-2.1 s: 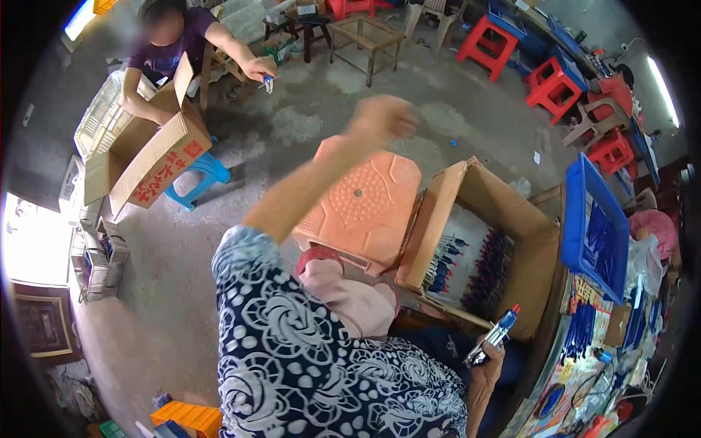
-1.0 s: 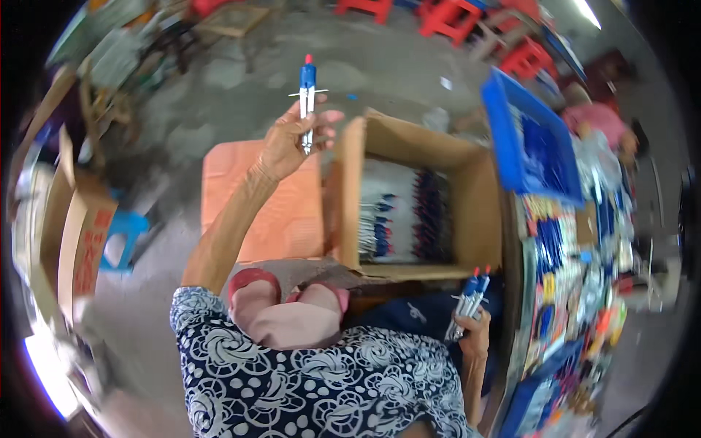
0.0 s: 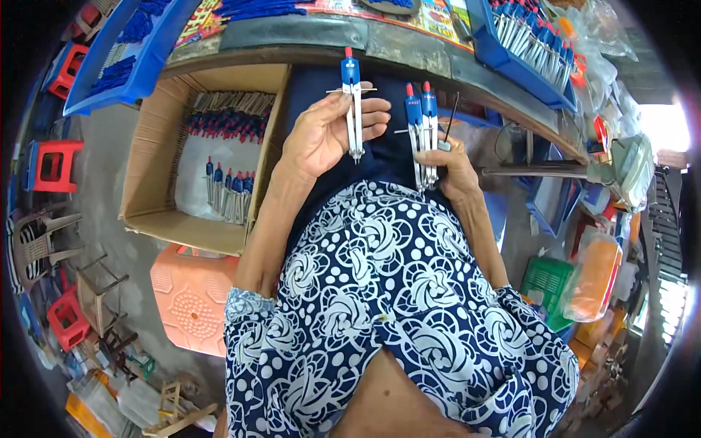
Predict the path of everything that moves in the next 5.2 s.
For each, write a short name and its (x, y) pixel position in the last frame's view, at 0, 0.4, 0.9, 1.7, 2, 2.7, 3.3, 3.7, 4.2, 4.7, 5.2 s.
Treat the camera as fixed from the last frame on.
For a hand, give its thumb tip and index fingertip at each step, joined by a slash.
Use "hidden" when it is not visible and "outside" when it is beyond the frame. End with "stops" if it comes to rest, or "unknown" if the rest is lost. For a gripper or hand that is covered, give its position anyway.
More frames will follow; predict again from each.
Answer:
silver drawing compass with blue head and red tip: (353, 103) (362, 121) (359, 126) (365, 131) (365, 131) (365, 133) (368, 130) (368, 123) (382, 100) (406, 60) (417, 47)
left hand: (346, 93)/(370, 86) (343, 98)/(376, 103) (343, 104)/(375, 109) (352, 111)/(382, 117) unknown

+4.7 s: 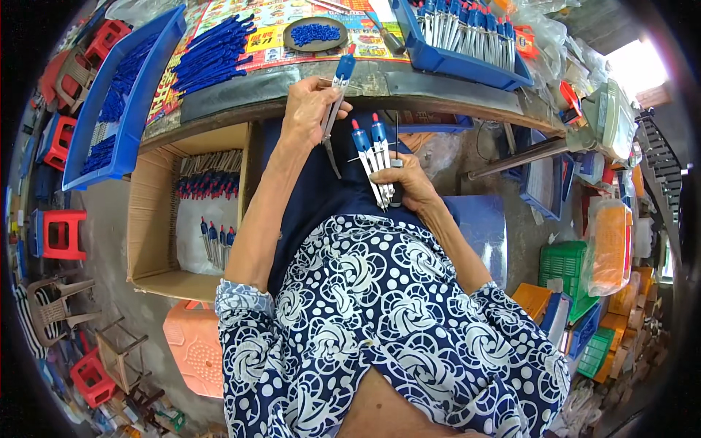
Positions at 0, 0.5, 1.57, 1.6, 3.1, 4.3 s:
silver drawing compass with blue head and red tip: (337, 93) (351, 76) (351, 74) (351, 75) (344, 99) (344, 99)
left hand: (339, 89)/(340, 89) (345, 77)/(337, 65) (350, 71)/(341, 63) (350, 69)/(341, 62) (363, 171)/(366, 168) (361, 149)/(376, 156)
right hand: (374, 179)/(372, 164) (374, 178)/(372, 165) (374, 179)/(372, 166) (374, 178)/(372, 166) (378, 179)/(376, 162) (394, 188)/(375, 170)

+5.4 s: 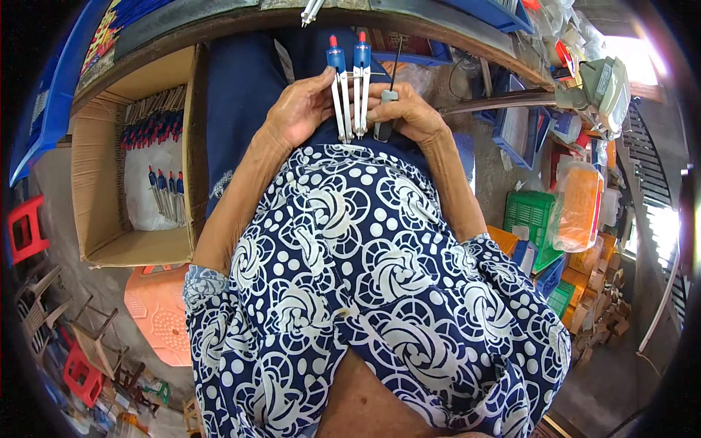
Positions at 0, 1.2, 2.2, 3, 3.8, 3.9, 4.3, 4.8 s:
right hand: (374, 117)/(350, 97) (370, 110)/(359, 103) (365, 108)/(360, 103) (365, 109)/(361, 102) stops

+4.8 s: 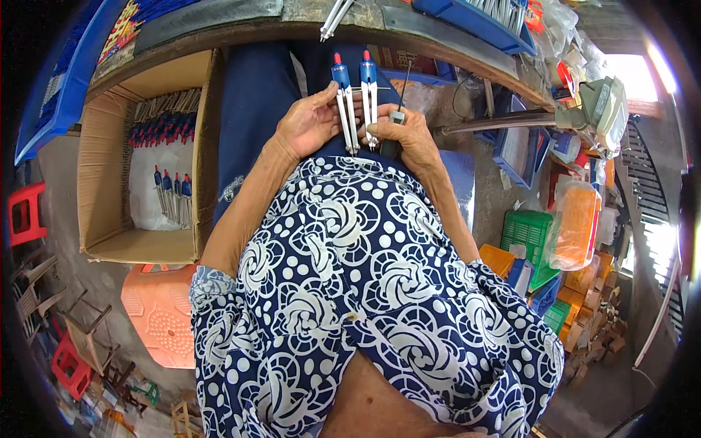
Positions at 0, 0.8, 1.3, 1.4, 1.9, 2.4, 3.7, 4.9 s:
pair of silver drawing compasses with blue heads: (357, 101) (355, 102) (354, 101) (355, 102) (352, 101) (350, 101) (349, 103) (355, 77)
screwdriver with black and grey handle: (398, 116) (398, 117) (395, 118) (396, 118) (395, 118) (392, 119) (376, 116) (409, 115)
left hand: (333, 82)/(363, 95) (327, 82)/(361, 96) (326, 81)/(361, 94) (326, 81)/(361, 94) (321, 81)/(358, 93) (320, 80)/(356, 91) (325, 84)/(353, 90) (356, 96)/(364, 89)
right hand: (372, 128)/(370, 119) (372, 130)/(371, 121) (368, 131)/(369, 122) (368, 131)/(369, 123) (369, 131)/(369, 123) (367, 131)/(366, 123) (354, 134)/(354, 122) (385, 119)/(383, 104)

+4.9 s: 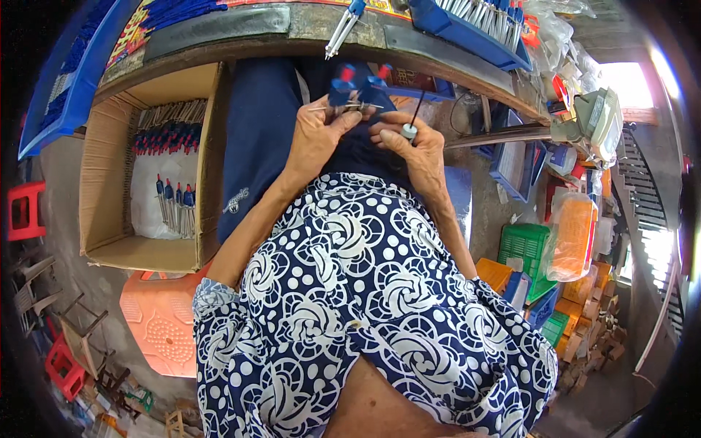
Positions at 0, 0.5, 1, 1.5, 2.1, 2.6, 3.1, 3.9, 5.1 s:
pair of silver drawing compasses with blue heads: (357, 94) (360, 115) (376, 125) (368, 135) (371, 133) (367, 134) (360, 135) (331, 104) (185, 204)
screwdriver with black and grey handle: (409, 131) (402, 147) (417, 140) (421, 137) (428, 129) (426, 128) (421, 126) (428, 97) (391, 108)
left hand: (358, 113)/(366, 106) (357, 116)/(362, 94) (360, 134)/(381, 106) (352, 138)/(369, 113) (337, 123)/(349, 118) (338, 118)/(350, 119) (351, 137)/(358, 129) (342, 125)/(344, 112) (166, 227)/(169, 230)
right hand: (385, 135)/(383, 121) (408, 122)/(385, 114) (403, 130)/(406, 128) (401, 136)/(404, 133) (408, 133)/(410, 129) (406, 133)/(408, 129) (403, 131)/(406, 126) (403, 94)/(396, 77) (367, 116)/(367, 107)

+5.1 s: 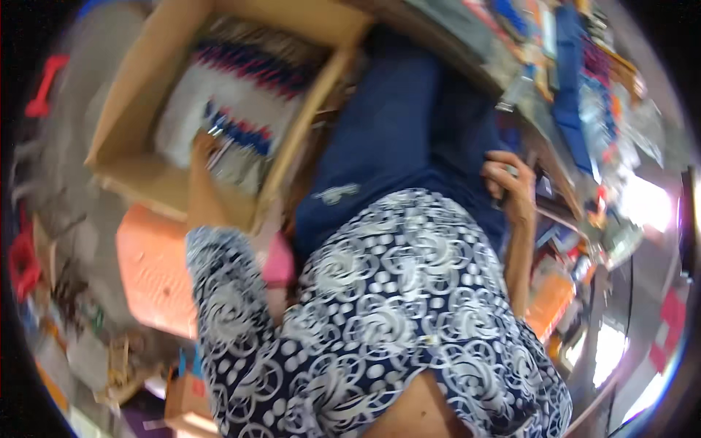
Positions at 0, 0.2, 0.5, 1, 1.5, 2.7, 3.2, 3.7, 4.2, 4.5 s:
silver drawing compass with blue head and red tip: (517, 85) (517, 85) (517, 85) (517, 85) (505, 80) (454, 132) (444, 131) (445, 134) (441, 128) (441, 129)
pair of silver drawing compasses with blue heads: (219, 136) (196, 131) (210, 123) (203, 128) (205, 120) (224, 139) stops
screwdriver with black and grey handle: (508, 173) (511, 174) (516, 178) (555, 108) hidden (494, 171) (477, 175) (489, 176) (466, 198) (472, 196)
left hand: (187, 152)/(188, 156) (195, 141)/(197, 142) (220, 134)/(216, 132) (208, 134)/(206, 136) (217, 91)/(209, 89) (458, 101)/(472, 111) (443, 97)/(463, 110) (443, 96)/(465, 113) (434, 90)/(461, 107) (434, 91)/(460, 109)
right hand: (489, 168)/(486, 156) (494, 170)/(490, 161) (501, 173)/(499, 164) (539, 97)/(536, 93) (523, 54)/(529, 61) (489, 163)/(477, 147) (473, 177)/(463, 159) (490, 176)/(476, 157) (462, 206)/(458, 180) (466, 205)/(463, 179)

